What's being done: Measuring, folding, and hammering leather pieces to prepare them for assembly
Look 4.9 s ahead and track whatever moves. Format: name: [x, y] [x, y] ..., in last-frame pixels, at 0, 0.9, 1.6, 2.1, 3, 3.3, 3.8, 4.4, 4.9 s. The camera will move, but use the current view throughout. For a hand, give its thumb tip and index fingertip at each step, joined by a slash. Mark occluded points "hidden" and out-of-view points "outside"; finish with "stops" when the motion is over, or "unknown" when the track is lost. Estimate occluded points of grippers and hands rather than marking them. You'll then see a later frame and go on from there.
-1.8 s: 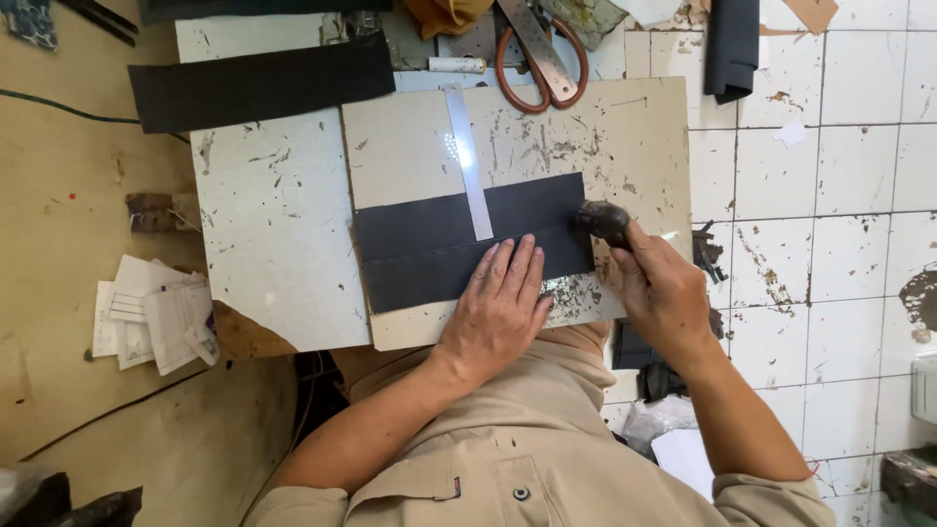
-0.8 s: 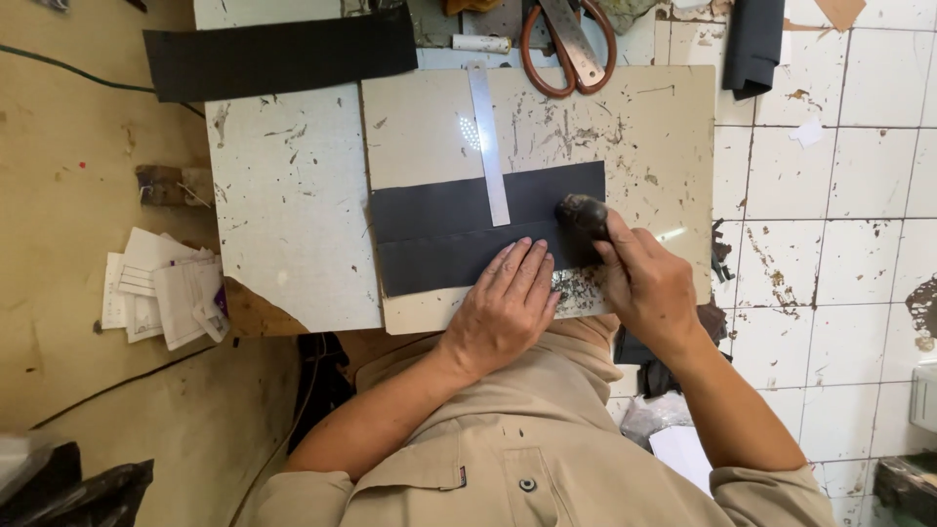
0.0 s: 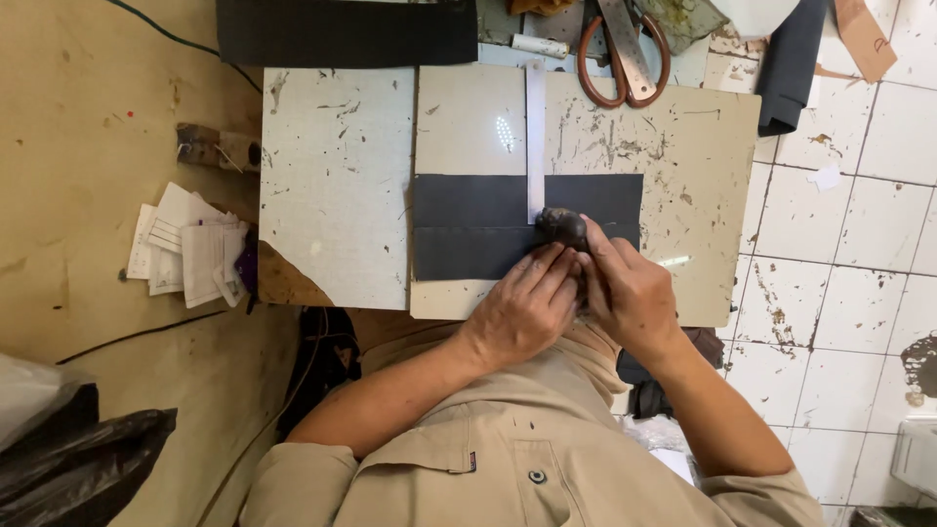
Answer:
dark-handled hammer: [578, 242] [536, 239] [499, 238] [468, 238] [501, 232] [607, 208] [711, 193] [716, 209] [716, 209]
small steel ruler: [536, 142] [536, 142] [536, 142] [536, 142] [536, 142] [536, 142] [536, 142] [576, 123] [584, 113]
wide black seamed leather panel: [524, 227] [522, 229] [524, 227] [524, 226] [520, 228] [527, 231] [533, 231] [530, 253] [537, 253]
left hand: [577, 295]/[575, 273] [559, 301]/[557, 307] [558, 295]/[556, 299] [553, 302]/[553, 301] [565, 301]/[558, 305] [546, 289]/[540, 263] [448, 245]/[411, 212] [489, 267]/[473, 251] [468, 250]/[449, 244]
right hand: [589, 258]/[585, 219] [546, 252]/[533, 221] [512, 253]/[497, 225] [485, 251]/[468, 224] [511, 248]/[496, 221] [609, 225]/[607, 187] [700, 198]/[717, 172] [551, 252]/[579, 178] [576, 206]/[571, 164]

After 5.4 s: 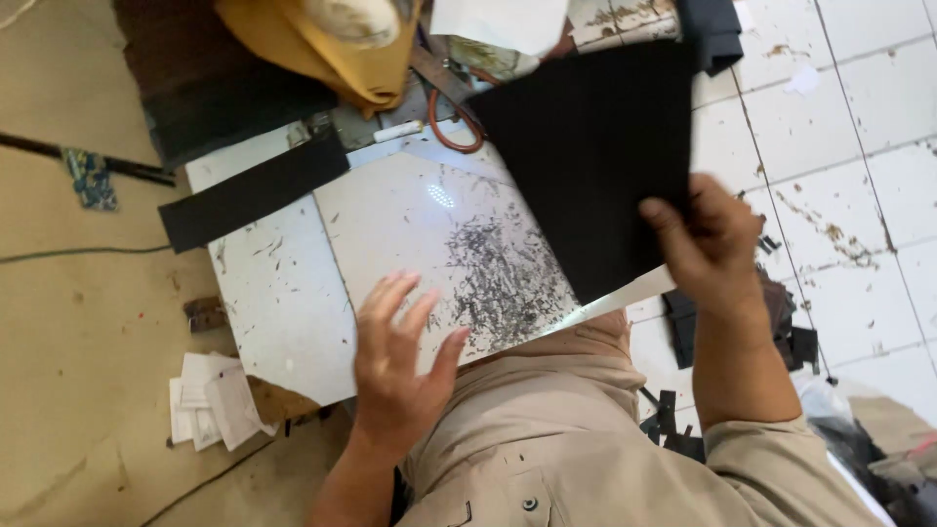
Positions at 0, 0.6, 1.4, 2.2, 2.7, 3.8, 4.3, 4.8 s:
small steel ruler: [468, 168] [468, 168] [438, 164] [439, 157] [424, 193] [384, 214] [378, 211] [373, 212]
wide black seamed leather panel: [600, 158] [713, 178] hidden hidden hidden hidden hidden hidden
black leather strip with glued edge: [255, 192] [255, 192] [265, 177] [450, 273] [447, 276] [440, 273] stops
left hand: [467, 329]/[435, 296] [540, 313]/[524, 269] [204, 214]/[207, 226] [502, 284]/[497, 230] [442, 311]/[416, 263] [447, 285]/[412, 254] stops
right hand: [655, 205]/[666, 196] [761, 180]/[779, 164] [495, 172]/[492, 152] [494, 177]/[488, 161] [465, 214]/[454, 186] [417, 212]/[408, 171] [413, 215]/[398, 171] [408, 218]/[392, 176]

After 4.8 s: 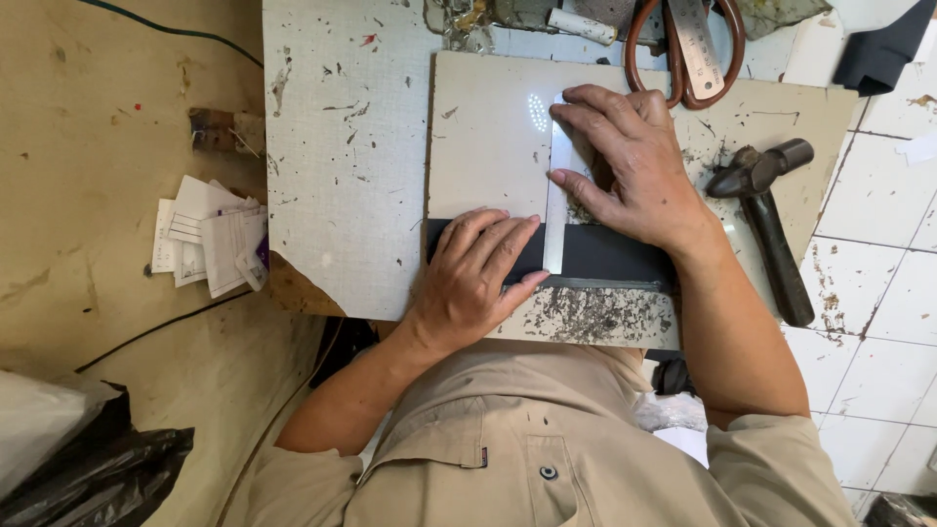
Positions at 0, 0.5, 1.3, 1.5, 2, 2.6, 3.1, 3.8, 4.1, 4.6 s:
left hand: [545, 267]/[533, 219] [546, 268]/[534, 218] [544, 269]/[535, 219] [545, 270]/[534, 218] [544, 270]/[534, 219] [520, 256]/[524, 225] [540, 277]/[528, 241] [546, 274]/[534, 231] stops

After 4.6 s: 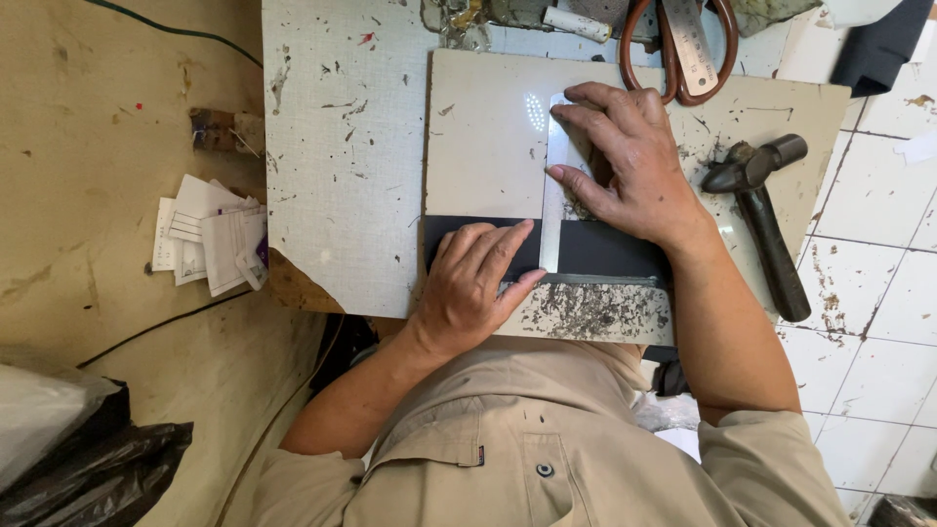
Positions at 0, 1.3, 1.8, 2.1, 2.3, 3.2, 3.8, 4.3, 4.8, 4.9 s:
black leather strip: hidden outside [649, 448] [545, 347] [539, 324] [555, 311] [548, 307] stops
left hand: [541, 268]/[528, 223] [397, 67]/[371, 40] [556, 437]/[540, 376] [440, 347]/[437, 328] [419, 315]/[416, 313] [437, 299]/[422, 318] [432, 297]/[427, 308] stops
right hand: [549, 170]/[557, 109] [593, 281]/[597, 192] [762, 471]/[766, 437] [663, 365]/[672, 377] [660, 342]/[685, 319] [671, 323]/[682, 307] [671, 313]/[676, 299] stops

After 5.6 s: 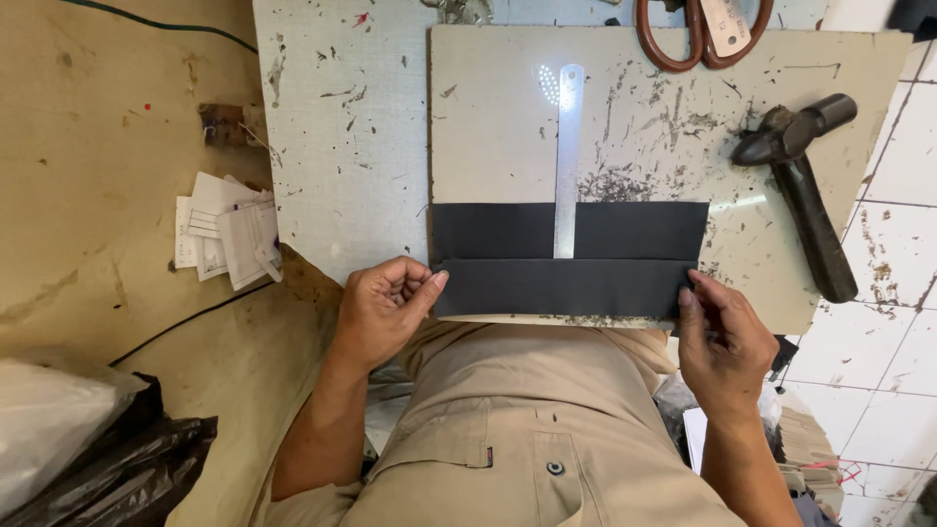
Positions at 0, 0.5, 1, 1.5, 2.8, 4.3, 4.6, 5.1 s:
left hand: [443, 280]/[433, 298] [437, 279]/[433, 288] [438, 277]/[434, 290] [439, 277]/[435, 288] [445, 276]/[435, 294] [442, 277]/[427, 285] [516, 302]/[524, 279] [496, 311]/[475, 254]
right hand: [688, 294]/[696, 276] [690, 292]/[692, 276] [691, 287]/[692, 269] [693, 285]/[692, 265] [687, 290]/[689, 270] [676, 282]/[682, 265] [556, 306]/[561, 269] [576, 299]/[597, 258]

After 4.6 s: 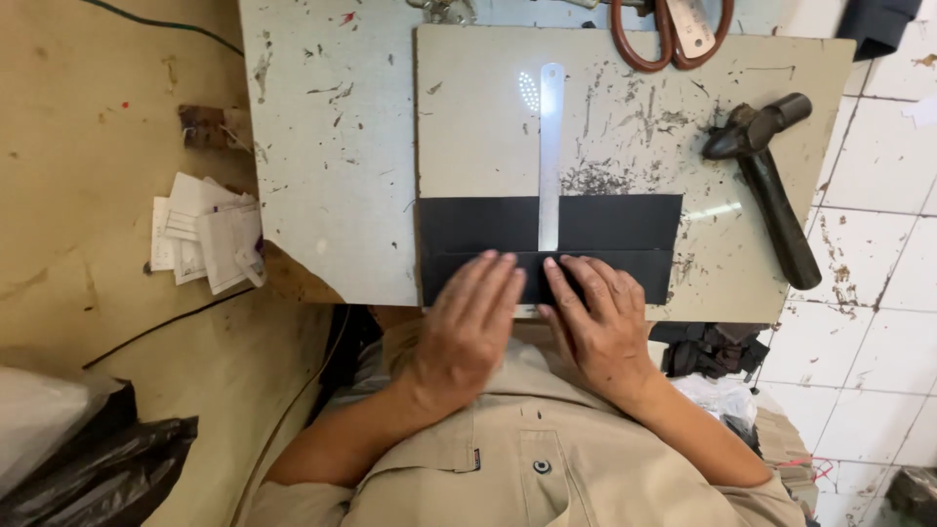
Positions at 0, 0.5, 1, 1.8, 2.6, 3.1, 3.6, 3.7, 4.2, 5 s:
dark-handled hammer: [767, 186] [767, 186] [767, 186] [767, 186] [767, 186] [715, 124] [499, 69] [507, 66] [514, 114] [520, 196]
small steel ruler: [550, 157] [550, 157] [550, 157] [529, 164] [584, 147] stops
black leather strip with glued edge: [550, 224] [550, 224] [550, 224] [539, 231] [523, 186] [524, 182] [519, 186] [518, 188] [522, 183] [519, 177]
black leather strip: [545, 278] [542, 276] [546, 277] [539, 277] [463, 191] [464, 187] [461, 191] [462, 193] [463, 190] [460, 184]
left hand: [506, 296]/[514, 272] [486, 307]/[466, 250] [458, 297]/[421, 266] [449, 300]/[416, 297] [427, 74]/[413, 66] [440, 75]/[412, 35] [443, 79]/[412, 28] [446, 79]/[413, 27] [441, 74]/[414, 31] [425, 62]/[415, 31]
right hand: [545, 300]/[549, 263] [564, 293]/[583, 252] [705, 265]/[732, 239] [543, 199]/[537, 162] [669, 202]/[702, 160] [703, 145]/[708, 111] [506, 82]/[497, 30] [514, 85]/[502, 38] [534, 133]/[517, 87] [539, 208]/[520, 167]

